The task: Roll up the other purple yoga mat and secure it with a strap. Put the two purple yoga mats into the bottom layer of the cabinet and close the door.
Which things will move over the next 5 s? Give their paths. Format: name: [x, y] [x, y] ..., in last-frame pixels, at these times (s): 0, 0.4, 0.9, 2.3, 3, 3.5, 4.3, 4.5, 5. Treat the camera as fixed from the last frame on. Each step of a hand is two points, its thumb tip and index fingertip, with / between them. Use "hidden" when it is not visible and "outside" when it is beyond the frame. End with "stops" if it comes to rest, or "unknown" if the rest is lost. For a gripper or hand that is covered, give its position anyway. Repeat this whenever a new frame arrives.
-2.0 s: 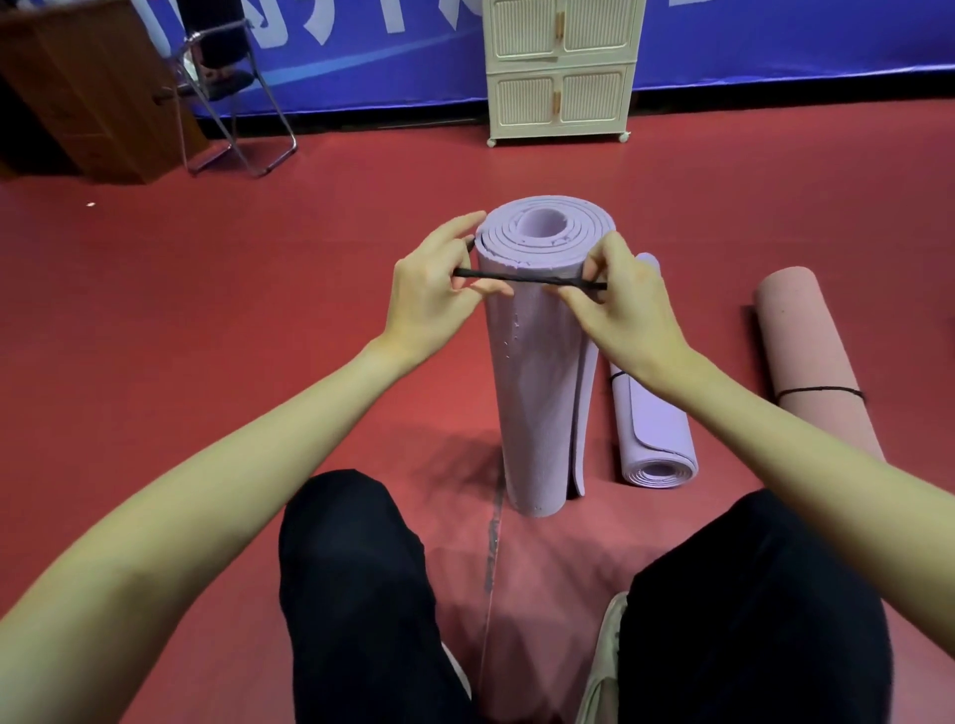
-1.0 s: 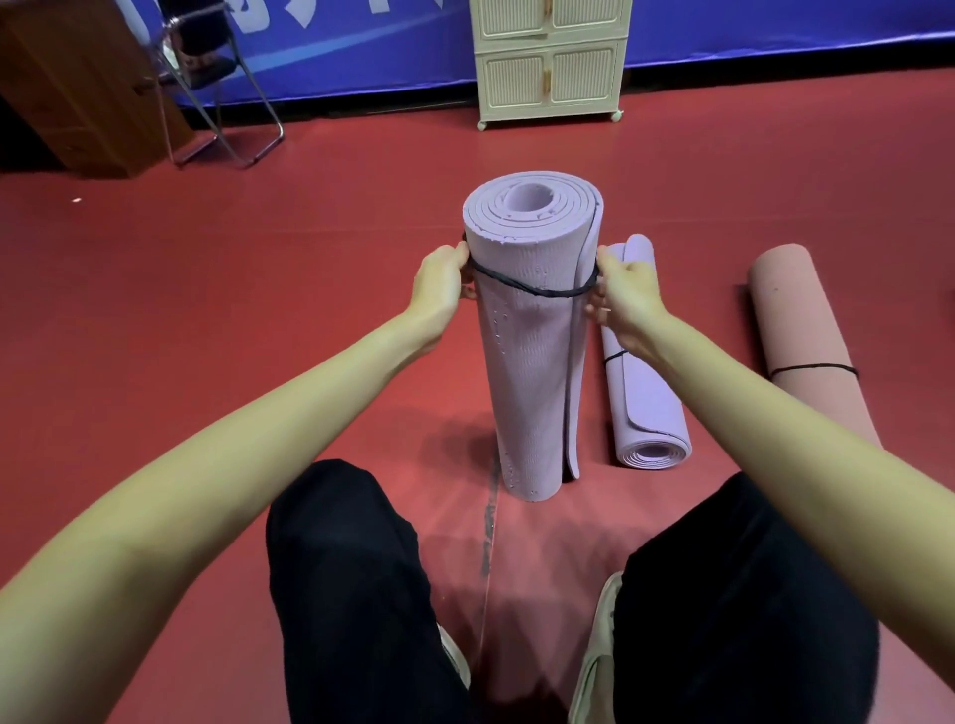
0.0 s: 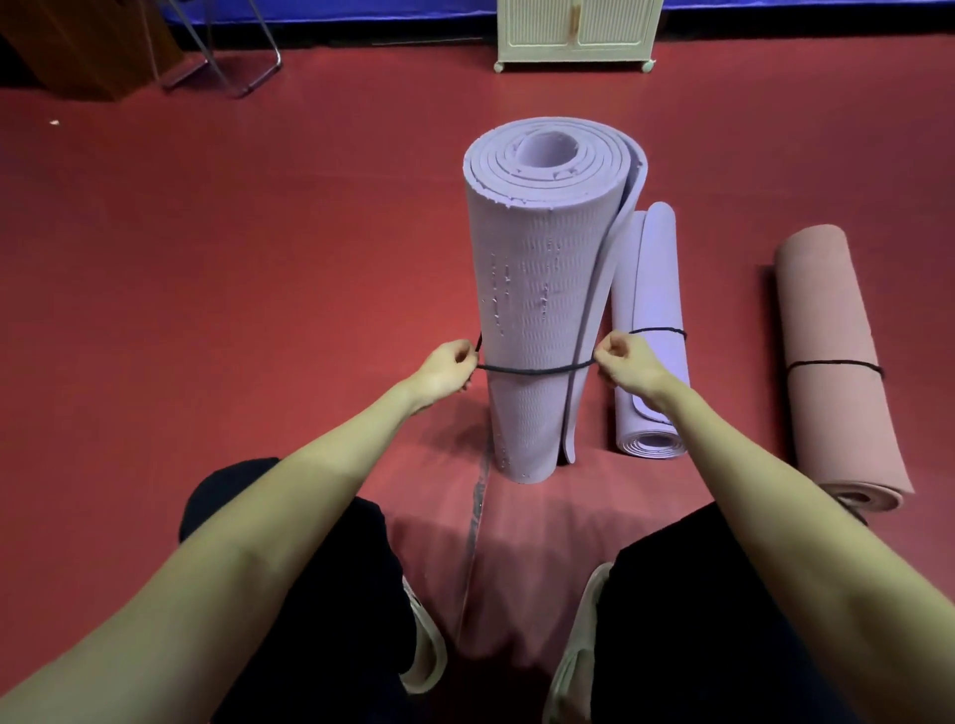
rolled purple yoga mat: [540, 306] [540, 306] [530, 266] outside outside outside outside outside outside
black elastic strap: [534, 372] [535, 377] [526, 343] outside outside outside outside outside [592, 6]
left hand: [469, 354]/[468, 366] [471, 318]/[476, 332] [464, 144]/[490, 166] outside outside outside outside outside outside
right hand: [602, 356]/[603, 360] [621, 316]/[605, 313] [518, 242]/[578, 165] outside outside outside outside outside outside

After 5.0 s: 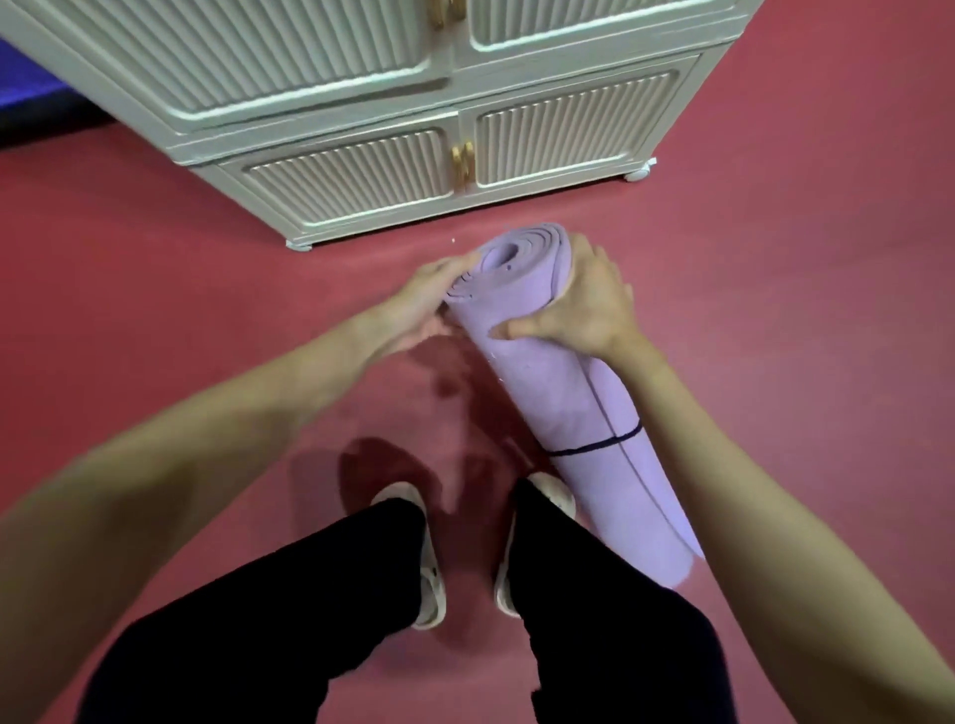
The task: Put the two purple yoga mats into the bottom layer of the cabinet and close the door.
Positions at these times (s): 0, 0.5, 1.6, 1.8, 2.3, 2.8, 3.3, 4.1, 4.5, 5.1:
rolled purple yoga mat: [575, 403] [557, 347] [558, 382] [536, 365] [488, 356] [491, 353] [476, 304] [479, 317] [474, 325] [419, 271]
black elastic strap: [597, 445] [558, 347] [561, 383] [536, 359] [482, 349] [488, 347] [462, 280] [454, 278] [440, 272] [357, 206]
cream ribbed cabinet door: [351, 179] [351, 179] [352, 298] [328, 318] [263, 328] [244, 319] stops
left hand: [484, 256]/[493, 269] [436, 180]/[443, 172] [421, 333]/[402, 330] [385, 349]/[373, 354] [271, 384]/[283, 391] [269, 383]/[287, 381] [440, 310]/[422, 306] [459, 300]/[427, 282] [443, 283]/[410, 278] [395, 221]/[354, 220]
right hand: [478, 327]/[535, 256] [473, 259]/[527, 225] [469, 307]/[514, 277] [439, 291]/[480, 270] [371, 311]/[404, 269] [375, 297]/[417, 268] [336, 232]/[378, 171] [472, 253]/[471, 263] [464, 367]/[490, 280] [414, 310]/[432, 231]

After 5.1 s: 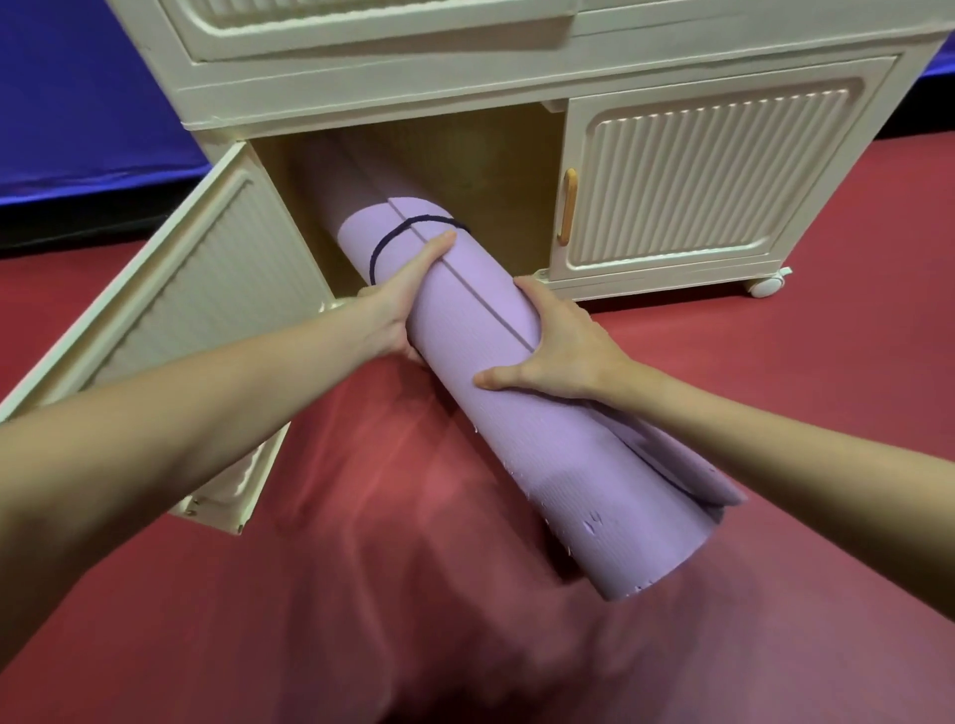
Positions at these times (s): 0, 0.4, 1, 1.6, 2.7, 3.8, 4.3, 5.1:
rolled purple yoga mat: [485, 336] [485, 352] [486, 344] [506, 320] [599, 273] [590, 250] [549, 208] [539, 204]
black elastic strap: [413, 221] [416, 225] [405, 223] [473, 202] [610, 166] [491, 227] [458, 207] [495, 205]
cream ribbed cabinet door: [709, 172] [709, 172] [748, 192] [868, 242] [942, 235] stops
left hand: [465, 231]/[403, 282] [448, 252]/[379, 291] [450, 236]/[392, 285] [496, 228]/[434, 285] [572, 193]/[539, 270] [468, 295]/[499, 189] [467, 253]/[467, 149] [486, 248]/[487, 156]
right hand: [472, 379]/[512, 282] [563, 248]/[588, 214] [615, 259]/[646, 293] [892, 371]/[908, 365] [704, 386]/[722, 216] [687, 323]/[658, 196] [658, 278]/[635, 158] [640, 237]/[616, 150]

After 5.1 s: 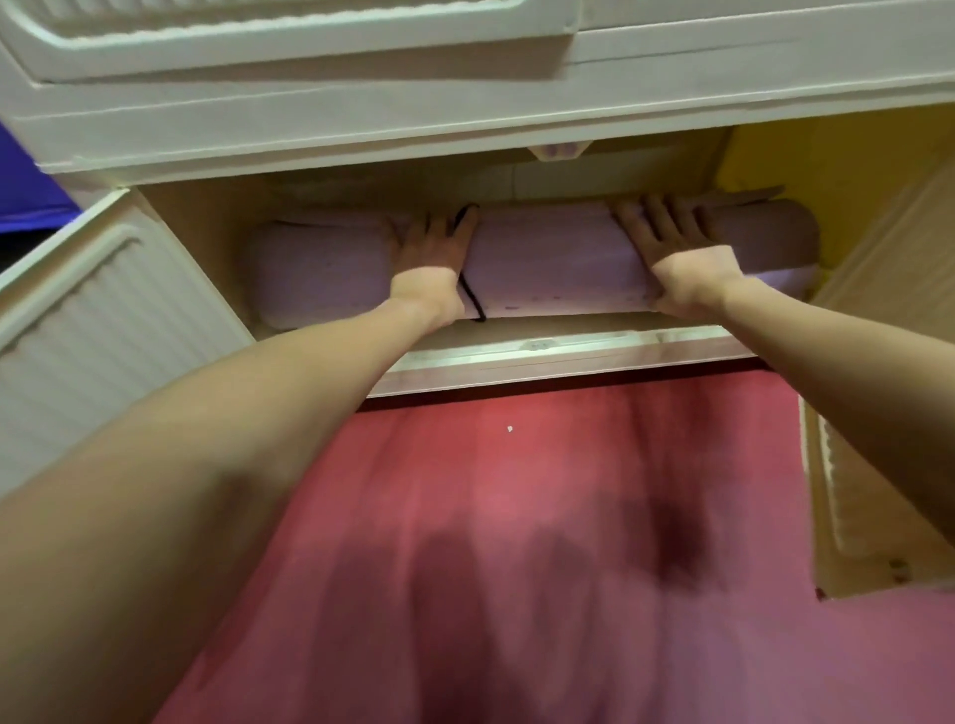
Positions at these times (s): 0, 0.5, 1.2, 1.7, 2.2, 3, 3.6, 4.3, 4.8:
black elastic strap: [464, 281] [472, 272] [316, 214] [316, 214] [316, 214] hidden hidden hidden hidden
cream ribbed cabinet door: [97, 328] [97, 328] [97, 328] [133, 475] [355, 332] [368, 269] [358, 267] [312, 284] hidden
cream ribbed cabinet door: [888, 403] [888, 403] [888, 403] [860, 292] [877, 284] [763, 280] [724, 251] [710, 253] [710, 253]
left hand: [466, 312]/[468, 205] [454, 307]/[472, 206] [385, 365]/[385, 267] outside [419, 311]/[384, 205] [546, 262]/[527, 285] [522, 263]/[530, 284] [573, 560]/[589, 491] unknown
right hand: [650, 302]/[622, 201] [647, 288]/[619, 196] [612, 379]/[589, 295] [708, 375]/[697, 381] [851, 385]/[875, 250] [639, 351]/[689, 368] [571, 264]/[575, 271] [743, 628]/[793, 545] unknown

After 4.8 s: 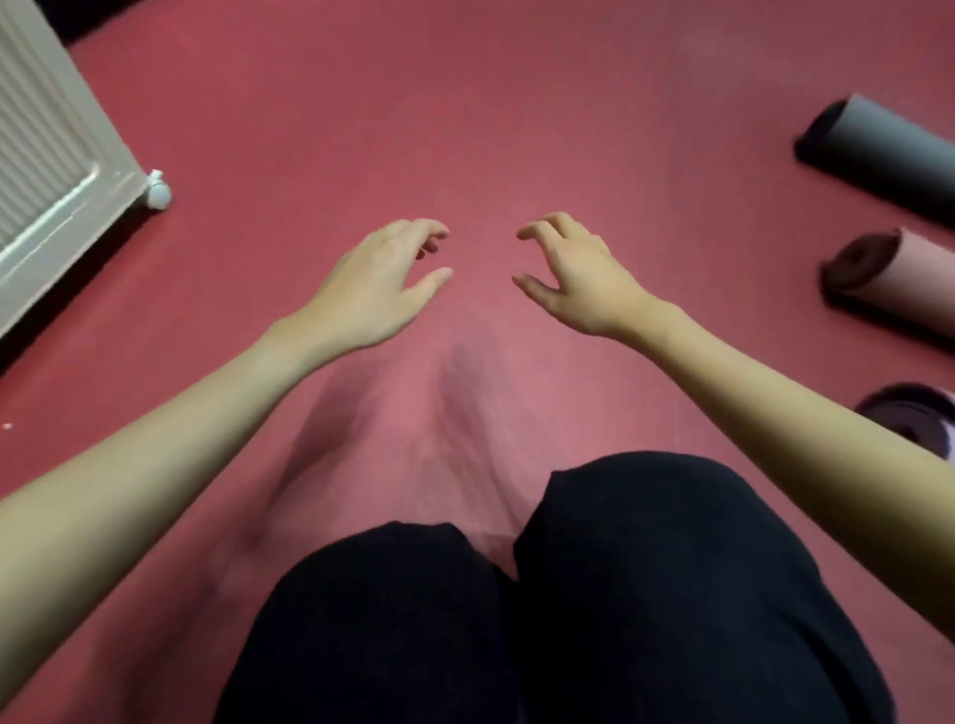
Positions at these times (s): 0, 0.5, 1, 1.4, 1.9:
rolled purple yoga mat: [913, 418] [913, 418] [913, 418] outside outside
left hand: [443, 272]/[441, 238] [830, 308]/[834, 286] outside/[926, 357] outside/[945, 414] [940, 474]/outside
right hand: [517, 273]/[523, 231] [838, 364]/[853, 337] outside outside outside

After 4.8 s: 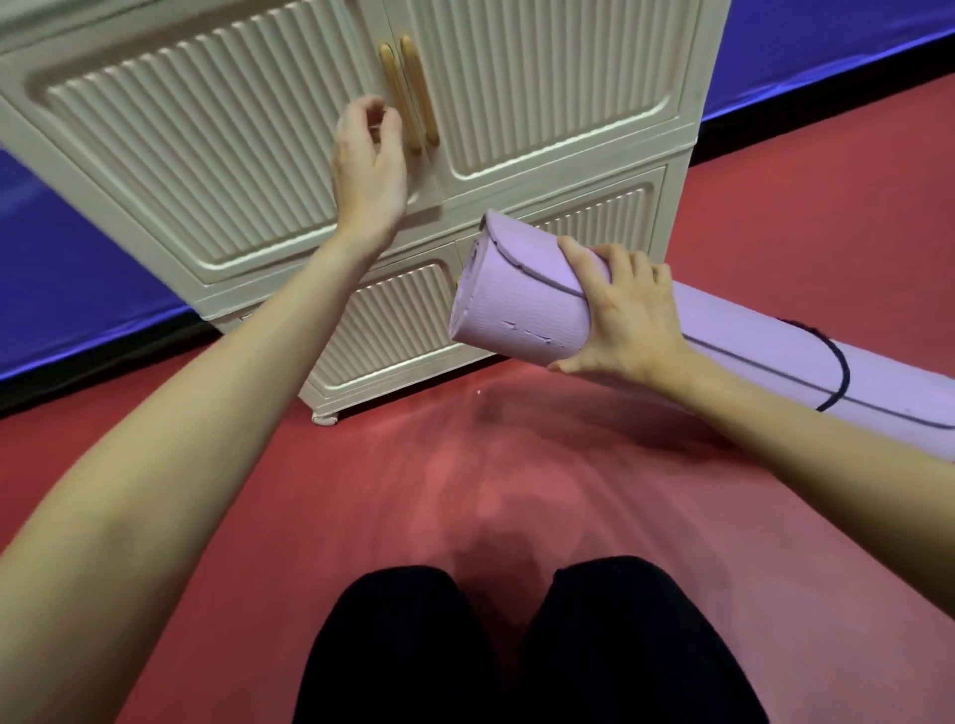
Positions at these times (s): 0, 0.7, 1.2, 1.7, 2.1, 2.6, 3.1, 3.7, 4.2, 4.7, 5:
rolled purple yoga mat: [701, 340] [673, 349] [680, 371] [550, 404] [465, 399] [468, 382] [489, 349] [465, 343] [428, 288] [451, 275] [418, 222]
taller cream ribbed cabinet door: [224, 142] [216, 171] [203, 203] [114, 258] [60, 299] outside stops
left hand: [388, 119]/[388, 115] [402, 177]/[399, 189] [369, 236]/[341, 264] [238, 405]/[195, 387] [179, 478]/[171, 465] [289, 462]/[293, 471] [461, 378]/[431, 337] [426, 378]/[413, 353] [364, 277]/[353, 277] [283, 202]/[313, 237] [238, 147]/[266, 199]
right hand: [552, 371]/[568, 241] [550, 373]/[586, 208] [549, 380]/[590, 214] [414, 394]/[436, 219] [317, 397]/[343, 216] [323, 373]/[347, 206] [391, 297]/[401, 222] [539, 458]/[562, 321] [498, 398]/[528, 257] [450, 328]/[452, 181] [390, 262]/[391, 108]

